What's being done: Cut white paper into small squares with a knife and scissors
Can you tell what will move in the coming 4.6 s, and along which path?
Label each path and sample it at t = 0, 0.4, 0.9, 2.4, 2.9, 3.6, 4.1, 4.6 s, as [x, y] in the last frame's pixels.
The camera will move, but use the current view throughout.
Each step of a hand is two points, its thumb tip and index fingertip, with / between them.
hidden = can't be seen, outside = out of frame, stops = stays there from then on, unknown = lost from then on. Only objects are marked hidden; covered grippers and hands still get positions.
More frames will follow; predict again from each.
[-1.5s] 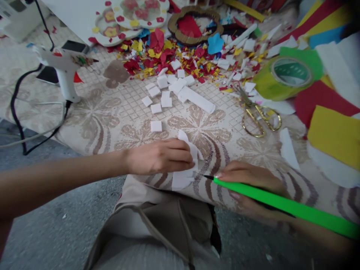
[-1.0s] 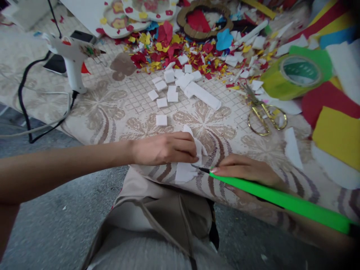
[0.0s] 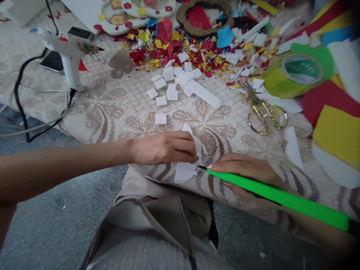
green utility knife: [273, 194] [274, 192] [276, 188] [287, 188] [278, 189] [275, 188] [273, 187] [281, 190]
left hand: [188, 162]/[197, 169] [188, 162]/[198, 172] [189, 161]/[196, 171] [196, 179]/[200, 164] stops
right hand: [224, 178]/[208, 169] [228, 180]/[211, 171] [229, 177]/[215, 170] [239, 179]/[224, 171] [226, 178]/[215, 171] [224, 179]/[212, 170] [224, 179]/[212, 169] [229, 177]/[214, 170]

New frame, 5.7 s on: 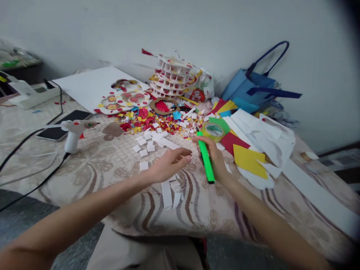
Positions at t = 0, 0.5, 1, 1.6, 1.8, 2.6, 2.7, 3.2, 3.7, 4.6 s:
green utility knife: hidden [192, 146] [183, 141] [205, 139] [210, 141] [212, 125] [212, 124] [217, 126] stops
large notched white paper piece: [169, 191] [169, 191] [169, 191] [169, 191] [169, 191] [169, 191] [169, 191] [169, 191] [173, 175] [168, 138]
small white paper square: hidden hidden hidden hidden hidden [175, 187] [175, 187] [175, 187] [179, 185] [186, 182]
left hand: [191, 159]/[192, 159] [201, 154]/[195, 155] [187, 145]/[186, 148] [192, 156]/[183, 143] [186, 146]/[182, 137] [154, 129]/[151, 121] [147, 135]/[146, 128] [163, 184]/[178, 175] [167, 173]/[177, 164] [169, 142]/[175, 135]

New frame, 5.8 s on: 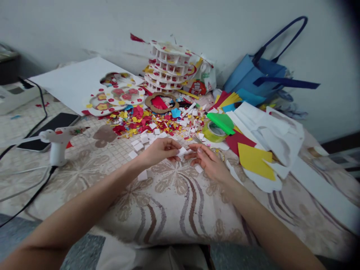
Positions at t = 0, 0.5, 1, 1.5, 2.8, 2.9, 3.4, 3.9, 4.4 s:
large notched white paper piece: hidden hidden hidden hidden [165, 128] [171, 135] [186, 153] [192, 150] [171, 139]
narrow white paper offcut: [182, 151] [202, 148] hidden hidden hidden hidden hidden hidden hidden
small white paper square: [199, 169] [199, 169] [208, 164] [193, 150] [188, 153] stops
left hand: [181, 153]/[181, 150] [185, 154]/[182, 150] [173, 144]/[173, 143] [168, 151]/[175, 145] [164, 132]/[167, 125] [169, 137]/[172, 131] [186, 158]/[190, 140] [189, 153]/[183, 149] [183, 148]/[181, 146]
right hand: [197, 149]/[190, 148] [208, 146]/[209, 145] [207, 170]/[203, 164] [191, 152]/[188, 147] [248, 135]/[251, 128] [242, 136]/[243, 131] [195, 155]/[196, 157] [195, 157]/[195, 157] [204, 153]/[205, 151]

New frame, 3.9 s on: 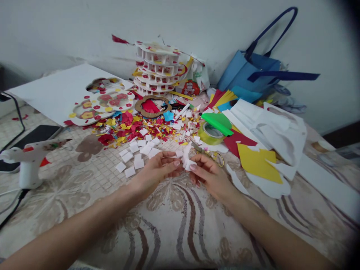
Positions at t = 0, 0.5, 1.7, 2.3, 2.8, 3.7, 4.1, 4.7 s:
gold-handled scissors: [206, 154] [203, 155] [198, 161] [161, 201] [177, 179] [182, 157] [182, 154] [183, 154]
large notched white paper piece: [186, 157] [162, 146] [156, 144] [136, 131] [134, 130] [149, 133] stops
left hand: [182, 162]/[177, 156] [175, 157]/[173, 153] [170, 152]/[167, 149] [152, 134]/[148, 133] [151, 135]/[148, 134] [166, 134]/[162, 136] [167, 136]/[164, 136] [168, 137]/[164, 137]
right hand: [190, 166]/[190, 165] [201, 159]/[202, 157] [201, 159]/[202, 159] [180, 193]/[166, 194] [190, 184]/[181, 178] [175, 164]/[179, 166] [178, 160]/[178, 166] [179, 159]/[182, 168]

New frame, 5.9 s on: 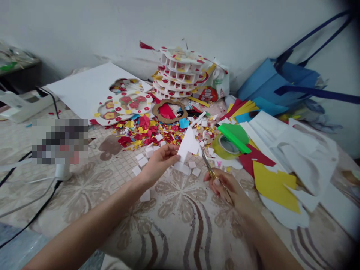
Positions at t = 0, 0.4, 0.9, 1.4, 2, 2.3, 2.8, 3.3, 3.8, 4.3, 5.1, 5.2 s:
gold-handled scissors: [213, 174] [217, 177] [207, 187] [204, 186] [207, 189] [205, 189] [204, 185] [204, 186] [205, 187] [218, 187] [212, 172] [212, 172]
large notched white paper piece: [188, 143] [185, 144] [195, 149] [198, 153] [192, 152] [192, 152] [193, 154] [194, 156] [195, 156] [186, 154] [197, 177] [197, 177]
left hand: [183, 157]/[181, 152] [177, 153]/[172, 150] [183, 163]/[183, 156] [183, 166]/[184, 159] [182, 159]/[178, 156] [180, 158]/[181, 152] [180, 163]/[189, 155] [181, 165]/[190, 158] [183, 166]/[191, 160] [181, 156]/[179, 152] [193, 181]/[197, 172] [193, 182]/[197, 173]
right hand: [212, 179]/[206, 182] [220, 187]/[214, 190] [202, 196]/[210, 201] [201, 192]/[209, 201] [202, 199]/[208, 201] [200, 199]/[207, 202] [202, 194]/[205, 201] [204, 193]/[206, 202] [200, 192]/[207, 201] [211, 192]/[221, 198] [203, 179]/[204, 181] [203, 179]/[203, 180]

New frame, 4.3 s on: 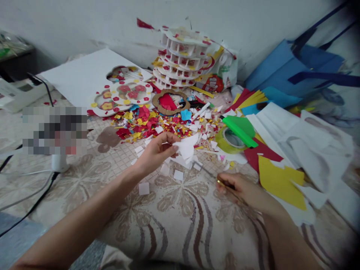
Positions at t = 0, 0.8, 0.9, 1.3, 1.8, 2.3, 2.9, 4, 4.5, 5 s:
gold-handled scissors: [220, 182] [215, 166] [215, 166] [217, 167] [219, 166] [213, 168] [214, 169] [217, 167] [216, 169] [213, 175]
large notched white paper piece: [187, 147] [199, 171] [199, 171] [201, 173] [201, 170] [195, 169] [196, 173] [197, 177] [198, 182] [189, 157]
left hand: [182, 148]/[179, 145] [195, 175]/[199, 166] [194, 176]/[198, 167] [195, 175]/[199, 168] [197, 175]/[197, 162] [198, 176]/[193, 161] [198, 183]/[198, 165] [196, 186]/[201, 169] [200, 180]/[198, 179] [188, 154]/[185, 152]
right hand: [213, 187]/[223, 193] [204, 174]/[206, 175] [204, 174]/[205, 175] [206, 173]/[206, 176] [207, 171]/[207, 173] [204, 175]/[203, 177] [204, 176]/[203, 178] [206, 172]/[208, 179] [205, 172]/[210, 184] [211, 181]/[206, 182]

